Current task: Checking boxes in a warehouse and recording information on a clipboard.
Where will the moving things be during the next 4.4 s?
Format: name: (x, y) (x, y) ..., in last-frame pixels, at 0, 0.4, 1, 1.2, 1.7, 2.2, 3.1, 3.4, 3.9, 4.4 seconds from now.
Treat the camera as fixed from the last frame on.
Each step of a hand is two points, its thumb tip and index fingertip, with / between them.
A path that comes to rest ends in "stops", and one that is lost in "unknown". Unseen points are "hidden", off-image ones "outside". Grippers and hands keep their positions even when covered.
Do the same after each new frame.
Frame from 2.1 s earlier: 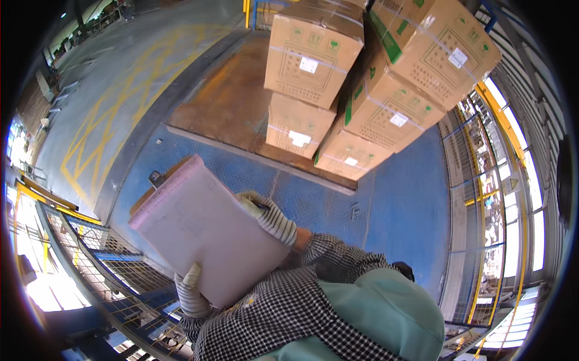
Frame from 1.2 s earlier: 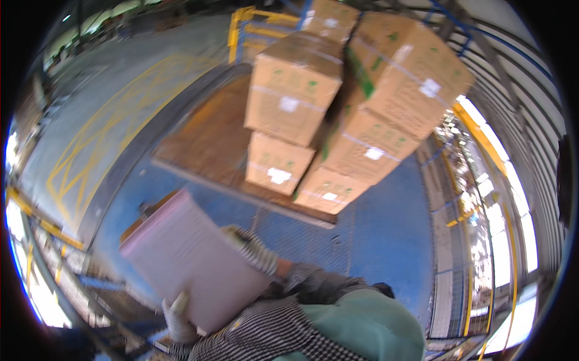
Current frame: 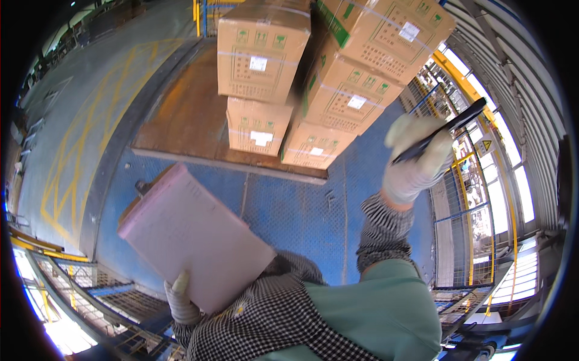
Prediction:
clipboard with pink paper: (195, 238) (196, 227) (175, 242) (169, 248) (176, 247) (302, 226) (435, 153) (450, 131) (448, 98) (424, 69)
black pen: (441, 132) (377, 148) (301, 153) (285, 159) (265, 197) (379, 207) (462, 173) (470, 169) (467, 127) (441, 82)
left hand: (186, 269)/(188, 253) (187, 263)/(187, 249) (169, 274)/(166, 259) (164, 283)/(160, 266) (169, 276)/(168, 262) (297, 248)/(286, 239) (434, 152)/(430, 153) (449, 129)/(447, 132) (448, 98)/(445, 98) (425, 70)/(422, 71)
right hand: (446, 128)/(406, 131) (388, 143)/(367, 153) (308, 146)/(293, 162) (292, 150)/(277, 170) (260, 193)/(253, 201) (377, 205)/(367, 204) (461, 170)/(459, 167) (471, 167)/(467, 165) (467, 125)/(464, 125) (440, 80)/(439, 80)

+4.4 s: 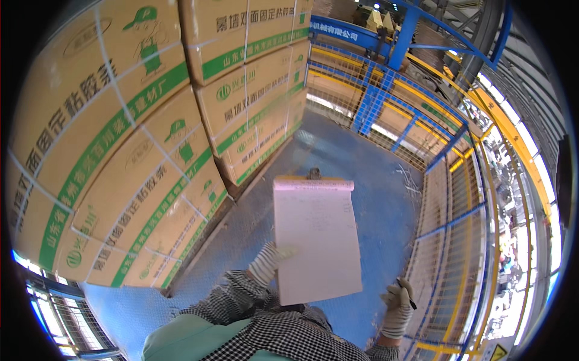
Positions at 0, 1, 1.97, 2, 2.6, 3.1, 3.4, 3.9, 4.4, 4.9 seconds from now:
clipboard with pink paper: (317, 238) (349, 78) (351, 55) (350, 55) (349, 57) (349, 57) (348, 56) (349, 58) (347, 51) (353, 50)
black pen: (406, 294) (376, 72) hidden hidden hidden hidden hidden hidden (362, 53) (364, 41)
left hand: (297, 252)/(301, 245) (347, 76)/(344, 80) (351, 52)/(350, 57) (351, 53)/(350, 57) (349, 55)/(348, 60) (349, 55)/(349, 61) (348, 54)/(348, 59) (349, 55)/(348, 60) (350, 47)/(347, 52) (361, 52)/(357, 55)
right hand: (408, 287)/(406, 280) (372, 70)/(370, 71) (360, 56)/(358, 59) (360, 56)/(358, 58) (357, 57)/(355, 59) (358, 57)/(357, 59) (357, 56)/(356, 58) (358, 60)/(356, 61) (358, 53)/(356, 54) (363, 42)/(360, 43)

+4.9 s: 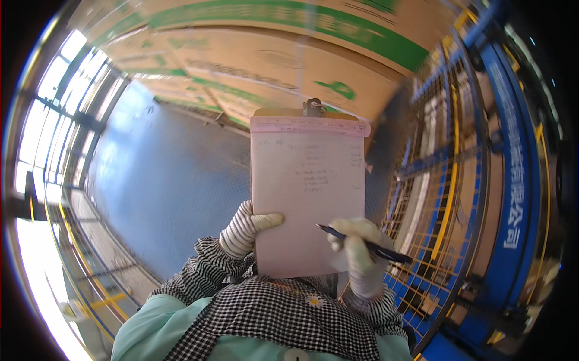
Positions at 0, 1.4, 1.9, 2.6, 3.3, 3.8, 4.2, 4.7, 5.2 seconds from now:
clipboard with pink paper: (308, 191) (101, 142) (94, 140) (89, 142) stops
black pen: (364, 244) (109, 147) (102, 144) (96, 145) stops
left hand: (284, 217)/(290, 206) (95, 161)/(104, 157) (88, 157)/(97, 154) (81, 157)/(92, 155) (80, 162)/(91, 158) stops
right hand: (352, 238)/(343, 220) (109, 148)/(105, 144) (103, 143)/(99, 141) (97, 144)/(94, 142) stops

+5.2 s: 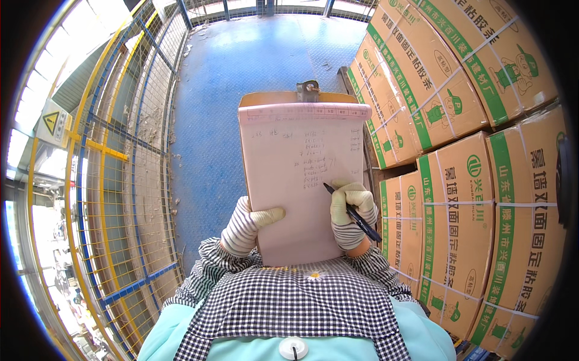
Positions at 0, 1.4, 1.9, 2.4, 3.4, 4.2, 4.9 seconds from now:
clipboard with pink paper: (303, 178) (297, 122) (300, 94) (283, 57) outside (351, 1) (407, 13)
black pen: (352, 212) (369, 141) (369, 110) (346, 70) (347, 3) (372, 18) (428, 40)
left hand: (283, 210)/(287, 199) (282, 148)/(284, 143) (290, 116)/(289, 114) (271, 70)/(272, 73) outside/(286, 3) outside (400, 7)/(402, 13)
right hand: (335, 189)/(345, 197) (353, 125)/(362, 129) (352, 96)/(361, 100) (331, 61)/(339, 63) outside/(340, 1) (365, 14)/(364, 15) (427, 39)/(428, 39)

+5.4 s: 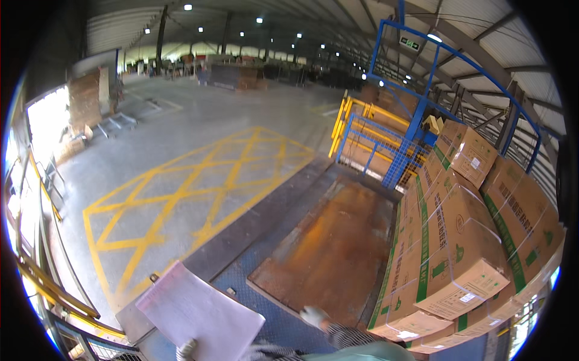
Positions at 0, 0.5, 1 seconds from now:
clipboard with pink paper: (201, 316) (122, 268) (156, 190)
left hand: (190, 346)/(192, 340) (118, 286)/(122, 285) (142, 199)/(147, 202)
right hand: (296, 312)/(299, 311) (236, 275)/(241, 277) (250, 264)/(256, 272)

